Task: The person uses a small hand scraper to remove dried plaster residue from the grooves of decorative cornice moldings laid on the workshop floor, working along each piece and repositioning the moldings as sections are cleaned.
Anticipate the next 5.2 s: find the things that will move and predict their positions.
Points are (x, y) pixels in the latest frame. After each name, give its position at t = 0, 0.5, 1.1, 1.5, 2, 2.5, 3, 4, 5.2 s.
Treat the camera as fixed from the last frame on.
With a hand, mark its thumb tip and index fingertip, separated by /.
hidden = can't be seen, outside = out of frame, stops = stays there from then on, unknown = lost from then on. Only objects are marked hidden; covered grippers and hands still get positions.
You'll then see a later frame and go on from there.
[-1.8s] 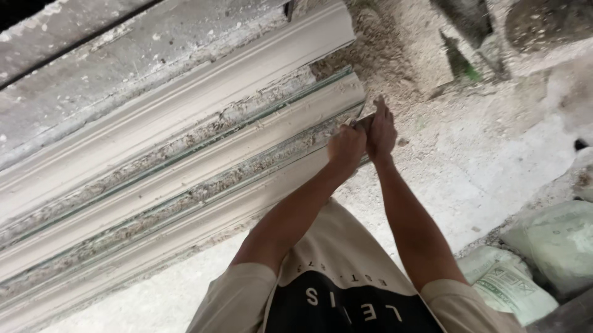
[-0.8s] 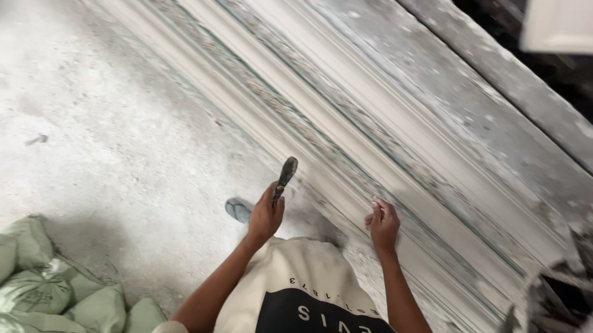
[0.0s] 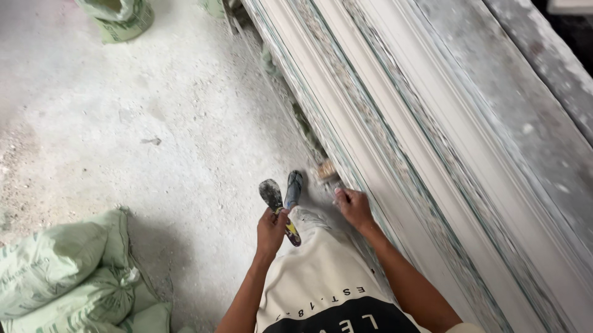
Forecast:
small hand scraper with dark handle: (280, 212) (279, 83) (284, 24) outside outside outside outside outside outside
left hand: (285, 210)/(285, 213) (275, 80)/(275, 91) (279, 16)/(283, 14) outside outside outside outside outside outside
right hand: (335, 189)/(334, 194) (281, 98)/(282, 76) (283, 34)/(289, 34) outside outside outside outside/(276, 8) (305, 114)/(333, 138) (305, 110)/(335, 146)

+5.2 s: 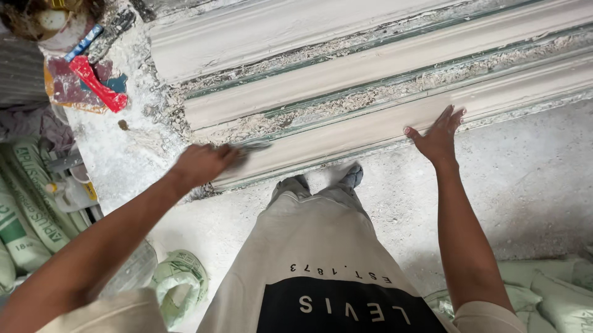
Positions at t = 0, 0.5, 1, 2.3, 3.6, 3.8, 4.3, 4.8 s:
small hand scraper with dark handle: (239, 150) (231, 150) (274, 139) (281, 130) (340, 117) (320, 124) (367, 108) (469, 77)
left hand: (224, 163)/(240, 150) (217, 161)/(241, 150) (250, 149)/(266, 139) (271, 135)/(277, 129) (321, 126)/(338, 115) (304, 131)/(320, 118) (355, 114)/(359, 110) (458, 80)/(447, 82)
right hand: (403, 130)/(455, 107) (404, 130)/(458, 111) (404, 130)/(457, 112) (400, 130)/(452, 109) (392, 133)/(442, 112) (388, 132)/(438, 114) (429, 124)/(465, 107) (440, 110)/(493, 97)

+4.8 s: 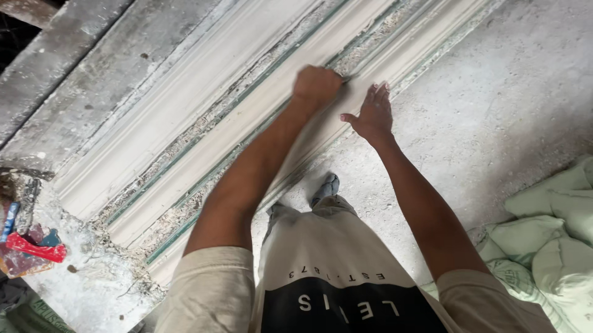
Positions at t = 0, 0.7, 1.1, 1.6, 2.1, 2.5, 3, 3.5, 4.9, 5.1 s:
small hand scraper with dark handle: (339, 81) (309, 97) (233, 186) (335, 85) (369, 63) (306, 105) (359, 63) (373, 60) (389, 46) (396, 35)
left hand: (331, 89)/(326, 93) (305, 103)/(301, 103) (218, 202)/(230, 181) (326, 95)/(330, 87) (356, 70)/(354, 71) (305, 108)/(300, 107) (357, 71)/(356, 60) (359, 78)/(357, 72) (370, 67)/(383, 45) (385, 45)/(390, 38)
right hand: (337, 117)/(377, 82) (337, 116)/(374, 84) (337, 118)/(374, 87) (337, 117)/(373, 86) (334, 121)/(366, 87) (333, 121)/(368, 88) (342, 118)/(369, 88) (396, 69)/(438, 33) (451, 25)/outside (459, 20)/outside

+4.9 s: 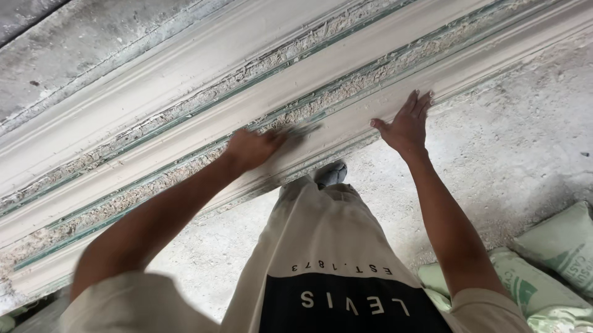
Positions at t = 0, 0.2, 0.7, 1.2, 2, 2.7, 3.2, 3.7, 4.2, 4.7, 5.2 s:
small hand scraper with dark handle: (290, 134) (306, 122) (286, 137) (316, 123) (376, 79) (373, 95) (334, 112) (346, 102) (399, 68) (414, 50) (402, 82)
left hand: (266, 149)/(285, 132) (292, 129)/(301, 122) (271, 147)/(287, 137) (309, 131)/(336, 119) (374, 83)/(365, 84) (346, 108)/(351, 103) (321, 123)/(335, 108) (329, 116)/(341, 102) (384, 73)/(392, 65) (407, 56)/(406, 55) (395, 95)/(392, 85)
right hand: (369, 122)/(418, 92) (375, 122)/(423, 90) (377, 122)/(425, 89) (373, 118)/(424, 84) (371, 124)/(414, 95) (428, 94)/(488, 63) (429, 94)/(485, 64) (429, 93)/(482, 64) (443, 86)/(484, 60) (454, 69)/(518, 34) (459, 68)/(519, 37)

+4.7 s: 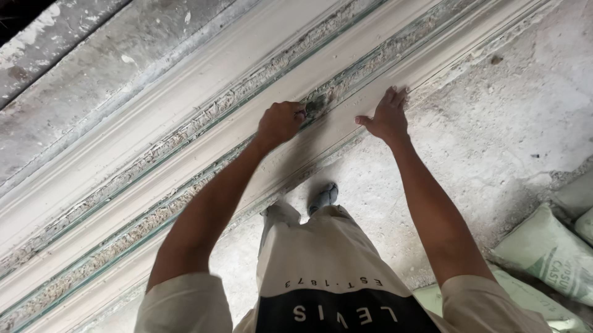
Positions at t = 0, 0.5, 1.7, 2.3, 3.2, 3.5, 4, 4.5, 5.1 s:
small hand scraper with dark handle: (307, 108) (300, 137) (275, 152) (360, 86) (322, 118) (378, 87) (354, 100) (353, 93) (405, 49)
left hand: (300, 115)/(303, 112) (295, 150)/(293, 141) (255, 167)/(270, 148) (349, 95)/(351, 90) (309, 136)/(314, 121) (366, 105)/(365, 104) (341, 116)/(351, 103) (346, 101)/(346, 89) (398, 68)/(404, 39)
right hand: (350, 117)/(396, 80) (352, 117)/(396, 83) (353, 122)/(396, 94) (395, 113)/(408, 98) (421, 75)/(466, 37) (420, 74)/(468, 35) (423, 73)/(470, 34) stops

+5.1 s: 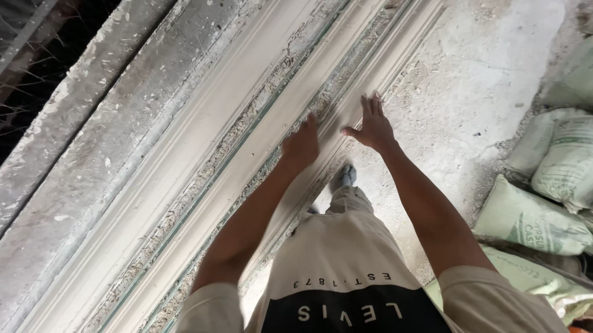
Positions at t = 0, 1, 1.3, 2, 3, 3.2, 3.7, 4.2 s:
small hand scraper with dark handle: (314, 120) (290, 168) (343, 90) (349, 84) (371, 66) (364, 69) (396, 31) (332, 100)
left hand: (314, 138)/(311, 111) (283, 182)/(288, 170) (337, 104)/(337, 91) (343, 100)/(344, 88) (364, 82)/(360, 81) (357, 84)/(359, 73) (393, 45)/(389, 33) (336, 105)/(327, 109)
right hand: (336, 131)/(363, 87) (393, 52)/(412, 26) (384, 58)/(416, 15) (386, 68)/(414, 21) (382, 66)/(412, 18) (385, 67)/(415, 22) stops

